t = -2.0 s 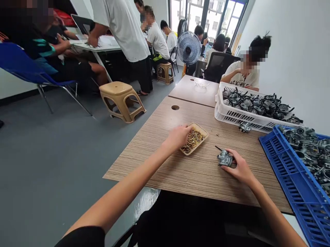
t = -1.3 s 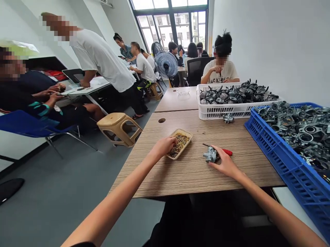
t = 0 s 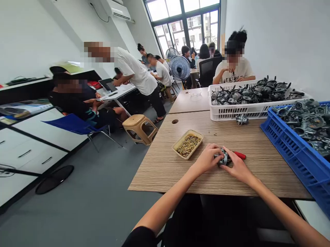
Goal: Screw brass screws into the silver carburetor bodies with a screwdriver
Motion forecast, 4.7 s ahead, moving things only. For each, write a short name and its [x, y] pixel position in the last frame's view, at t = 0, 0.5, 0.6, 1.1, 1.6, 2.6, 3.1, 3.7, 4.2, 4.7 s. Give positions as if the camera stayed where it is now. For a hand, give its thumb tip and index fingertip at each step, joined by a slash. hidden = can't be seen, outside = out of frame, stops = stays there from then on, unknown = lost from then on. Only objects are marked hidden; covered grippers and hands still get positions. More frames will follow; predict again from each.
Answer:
silver carburetor body: [223, 158] [220, 155] [220, 154] [218, 156] [218, 156] [219, 156] [219, 156] [215, 155] [213, 153] [211, 151]
red-handled screwdriver: [235, 154] [235, 154] [235, 154] [232, 152] [242, 144] [238, 155] [236, 156] [235, 157] [234, 157] [227, 157]
left hand: [223, 157]/[224, 157] [221, 153]/[221, 152] [219, 152]/[220, 152] [218, 153]/[220, 152] [217, 153]/[218, 153] [219, 157]/[220, 157] [219, 157]/[220, 156] [217, 156]/[217, 149] [217, 157]/[216, 148] [214, 154]/[214, 147]
right hand: [221, 164]/[221, 146] [226, 158]/[222, 148] [228, 156]/[224, 149] [238, 156]/[236, 153] [252, 144]/[249, 146] [251, 155]/[247, 157] [249, 157]/[244, 155] [240, 161]/[240, 159] [239, 159]/[237, 157] [236, 158]/[238, 159]

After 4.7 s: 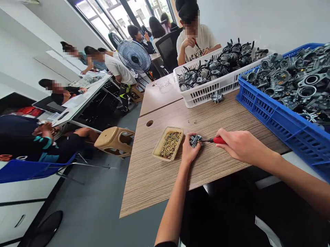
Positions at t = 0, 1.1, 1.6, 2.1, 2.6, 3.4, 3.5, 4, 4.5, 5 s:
right hand: [218, 143]/[221, 142] [217, 141]/[221, 139] [216, 142]/[221, 138] [215, 141]/[222, 137] [217, 137]/[223, 135] [216, 140]/[220, 138] [215, 141]/[220, 139] [216, 142]/[215, 135] [217, 142]/[218, 138] [218, 140]/[221, 137]

